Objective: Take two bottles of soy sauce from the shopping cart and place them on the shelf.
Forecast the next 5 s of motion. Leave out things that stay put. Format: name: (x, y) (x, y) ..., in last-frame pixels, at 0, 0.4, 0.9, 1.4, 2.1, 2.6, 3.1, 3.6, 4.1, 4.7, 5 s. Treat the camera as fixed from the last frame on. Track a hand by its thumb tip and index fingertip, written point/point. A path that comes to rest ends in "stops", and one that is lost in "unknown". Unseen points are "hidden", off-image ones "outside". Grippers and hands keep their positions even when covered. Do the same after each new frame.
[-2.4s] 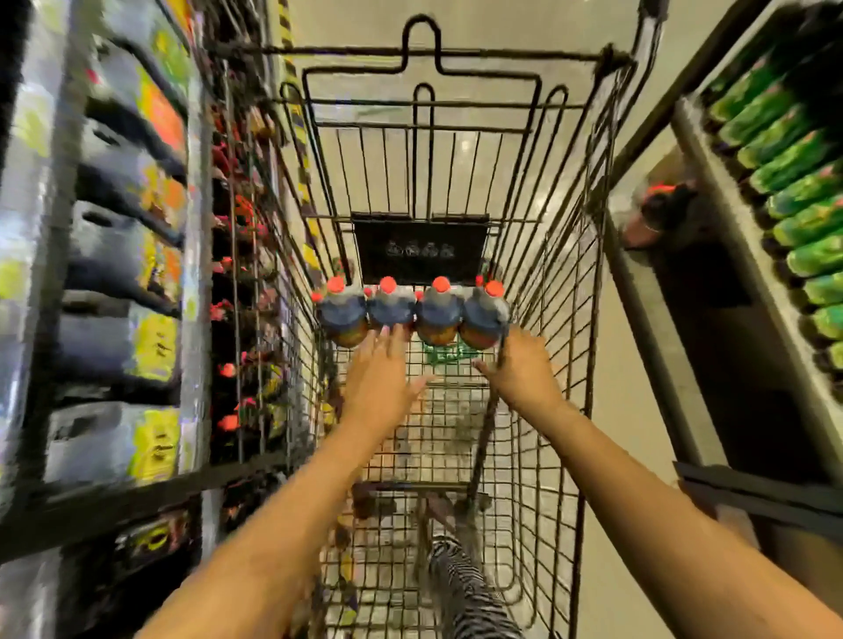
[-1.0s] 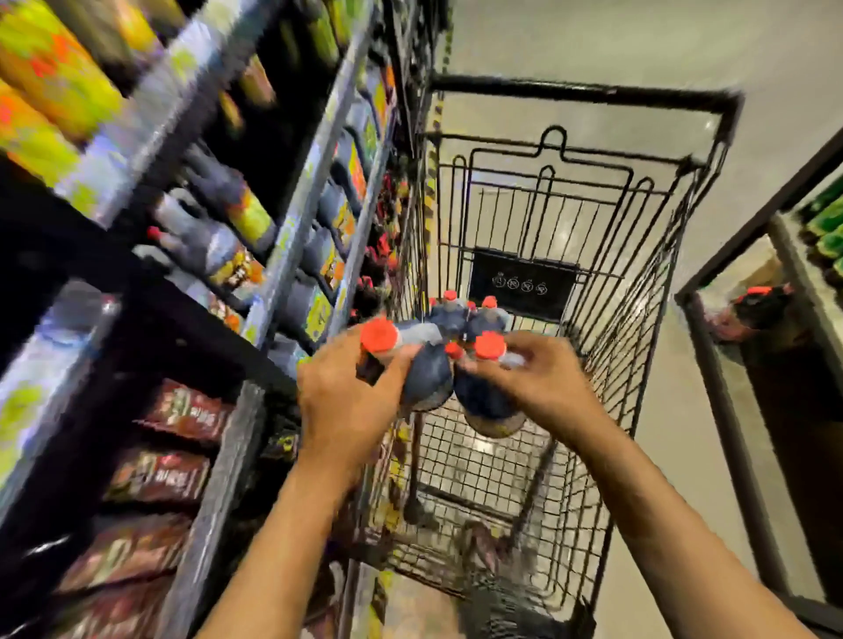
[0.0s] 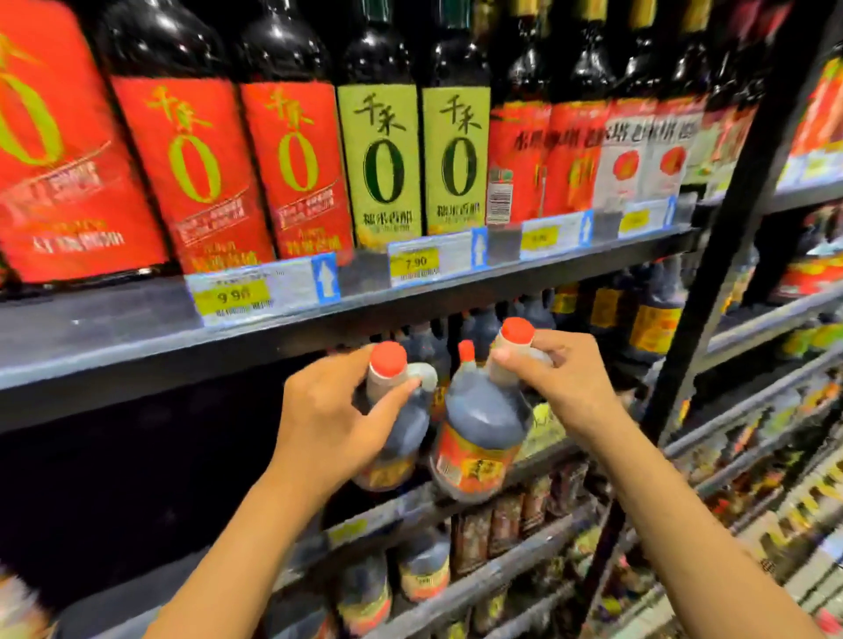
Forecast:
dark soy sauce jug with red cap and orange label: (395, 430) (389, 435) (384, 433) (377, 429) (396, 423) stops
dark soy sauce jug with red cap and orange label: (482, 424) (467, 400) (457, 407) stops
left hand: (414, 377)/(393, 359) (397, 377)/(355, 415) (380, 368)/(366, 343) (409, 452)/(378, 448) (458, 462)/(358, 425) (664, 622)/(625, 536) outside/(817, 635) outside/(811, 609) outside (812, 629)/(770, 616) (550, 610)/(518, 591)
right hand: (491, 353)/(501, 370) (461, 337)/(493, 358) (434, 353)/(437, 343) (431, 440)/(463, 392) (466, 445)/(504, 391) (688, 614)/(740, 576) outside outside outside outside outside

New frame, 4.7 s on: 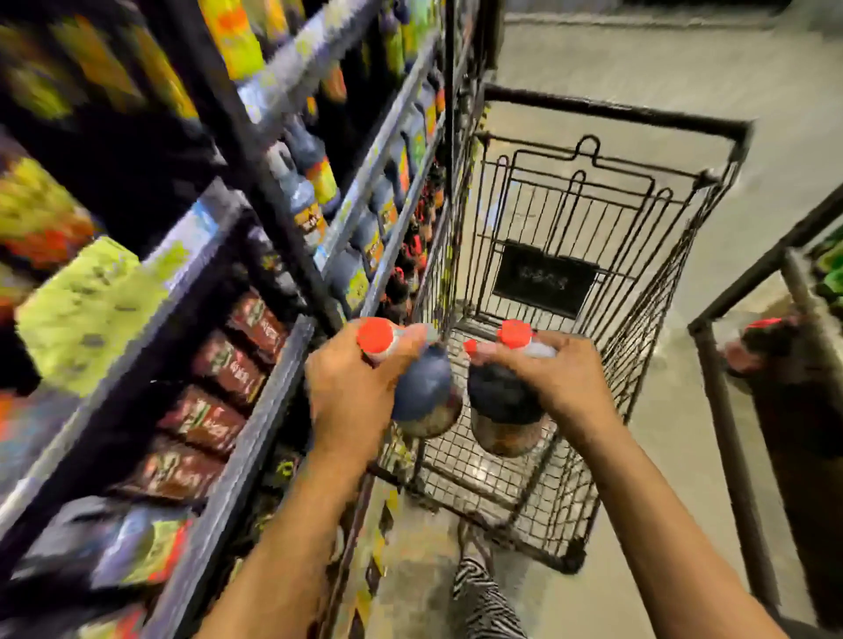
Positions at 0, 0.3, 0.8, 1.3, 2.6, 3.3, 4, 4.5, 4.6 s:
dark soy sauce jug with red cap and orange label: (421, 385) outside hidden hidden outside outside outside outside outside
dark soy sauce jug with red cap and orange label: (506, 398) outside hidden hidden outside outside outside outside outside
left hand: (428, 328)/(399, 344) outside unknown
right hand: (472, 349)/(507, 360) outside/(321, 575) unknown

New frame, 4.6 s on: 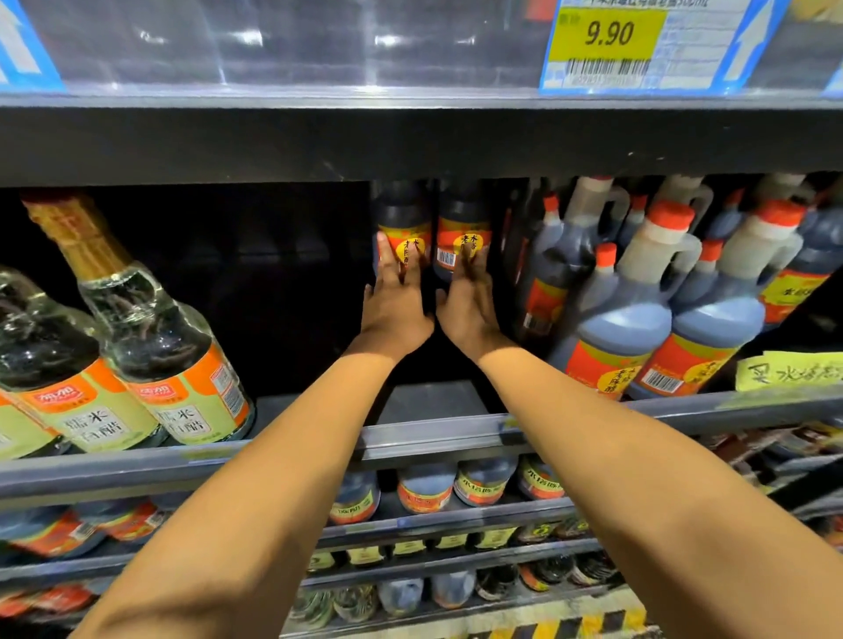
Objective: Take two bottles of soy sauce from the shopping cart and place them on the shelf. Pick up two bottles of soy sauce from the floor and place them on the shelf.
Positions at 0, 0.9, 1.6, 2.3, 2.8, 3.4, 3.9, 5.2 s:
left hand: (439, 297)/(411, 242) (427, 290)/(397, 239) (412, 362)/(394, 301) outside outside unknown
right hand: (442, 286)/(466, 249) (436, 283)/(461, 238) (427, 358)/(453, 300) outside/(319, 634) outside outside outside outside

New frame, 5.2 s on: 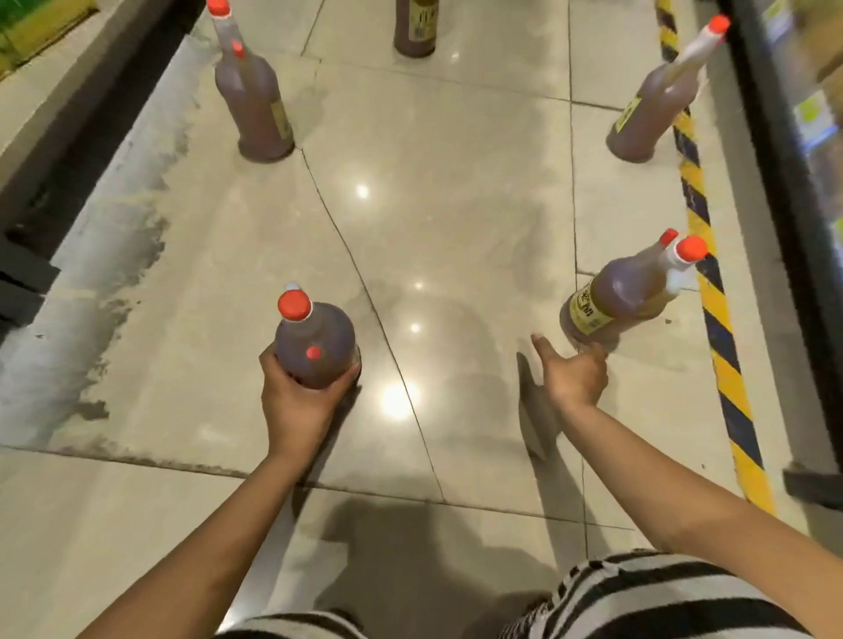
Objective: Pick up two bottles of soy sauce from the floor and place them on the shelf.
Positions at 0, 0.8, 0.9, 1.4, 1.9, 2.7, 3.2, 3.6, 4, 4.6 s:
translucent jug with red cap and yellow label: (315, 345) (364, 316) (375, 312) hidden hidden hidden hidden hidden hidden hidden
left hand: (359, 366)/(295, 340) (394, 333)/(364, 308) (403, 329)/(384, 313) unknown
right hand: (539, 332)/(588, 344) (582, 292)/(631, 293) (581, 301)/(604, 299) unknown

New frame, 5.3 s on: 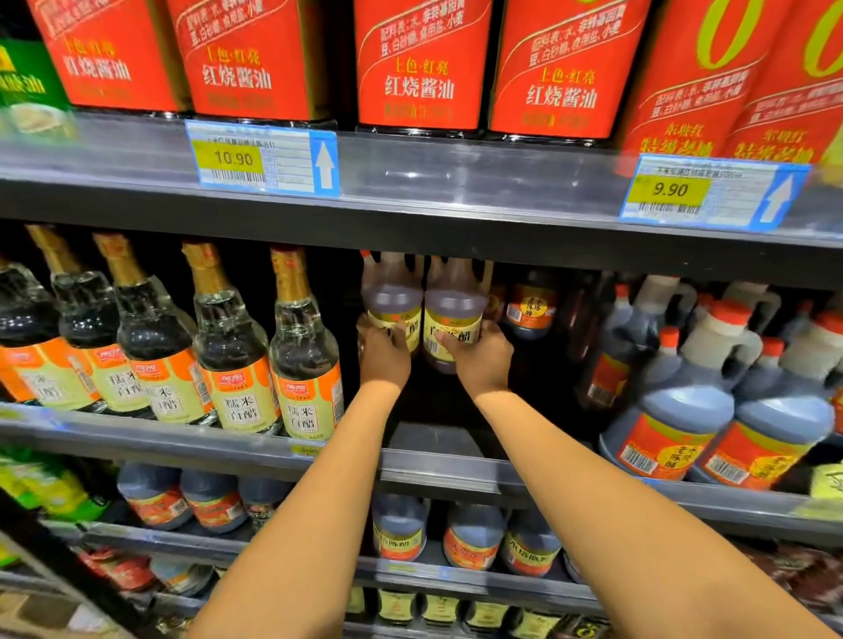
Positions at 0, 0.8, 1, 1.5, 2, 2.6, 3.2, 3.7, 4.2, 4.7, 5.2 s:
left hand: (395, 326)/(373, 319) (402, 324)/(353, 317) (427, 366)/(387, 336) (334, 506)/(283, 451) outside unknown
right hand: (436, 332)/(466, 329) (438, 326)/(465, 327) (434, 370)/(461, 350) (339, 517)/(357, 446) outside outside outside outside outside outside outside

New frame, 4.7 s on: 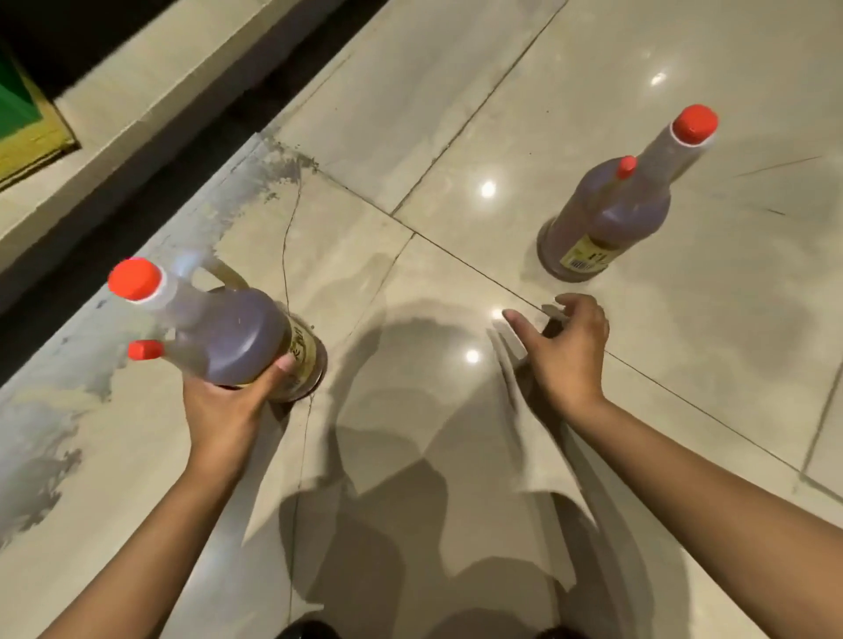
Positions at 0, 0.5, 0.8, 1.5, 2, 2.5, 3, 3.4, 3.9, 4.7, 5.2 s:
translucent jug with red cap and yellow label: (237, 337) (338, 312) (347, 296) hidden hidden hidden hidden hidden hidden hidden hidden
left hand: (291, 355)/(247, 324) (375, 359)/(344, 300) (376, 332)/(359, 291) unknown
right hand: (507, 312)/(552, 300) (565, 247)/(629, 211) (567, 235)/(614, 214) unknown

